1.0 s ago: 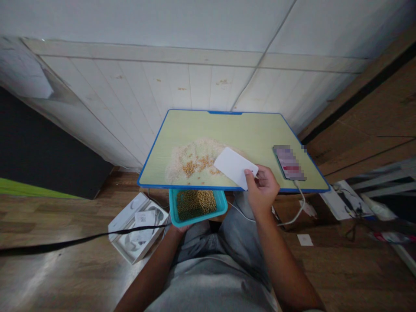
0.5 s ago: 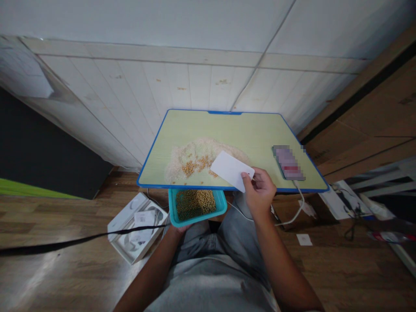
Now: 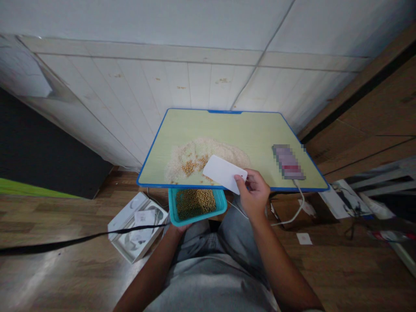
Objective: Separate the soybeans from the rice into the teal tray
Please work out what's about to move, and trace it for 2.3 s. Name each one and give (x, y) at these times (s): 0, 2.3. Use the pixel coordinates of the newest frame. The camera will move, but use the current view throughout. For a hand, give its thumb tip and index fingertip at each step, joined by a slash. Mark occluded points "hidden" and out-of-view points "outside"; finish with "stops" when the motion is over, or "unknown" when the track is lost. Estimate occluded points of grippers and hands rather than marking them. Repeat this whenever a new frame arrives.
white rectangular card: (225, 174) (235, 173)
right hand: (236, 175)/(237, 174) (246, 174)/(248, 174)

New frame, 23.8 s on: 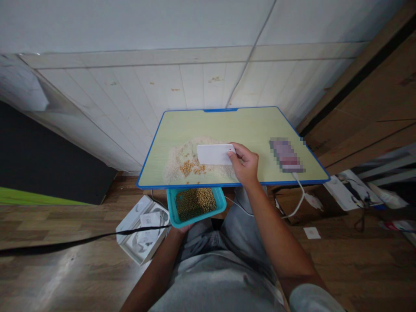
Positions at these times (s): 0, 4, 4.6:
white rectangular card: (216, 154) (215, 170) (216, 171)
right hand: (228, 152)/(225, 148) (227, 173)/(228, 167) (229, 173)/(228, 167)

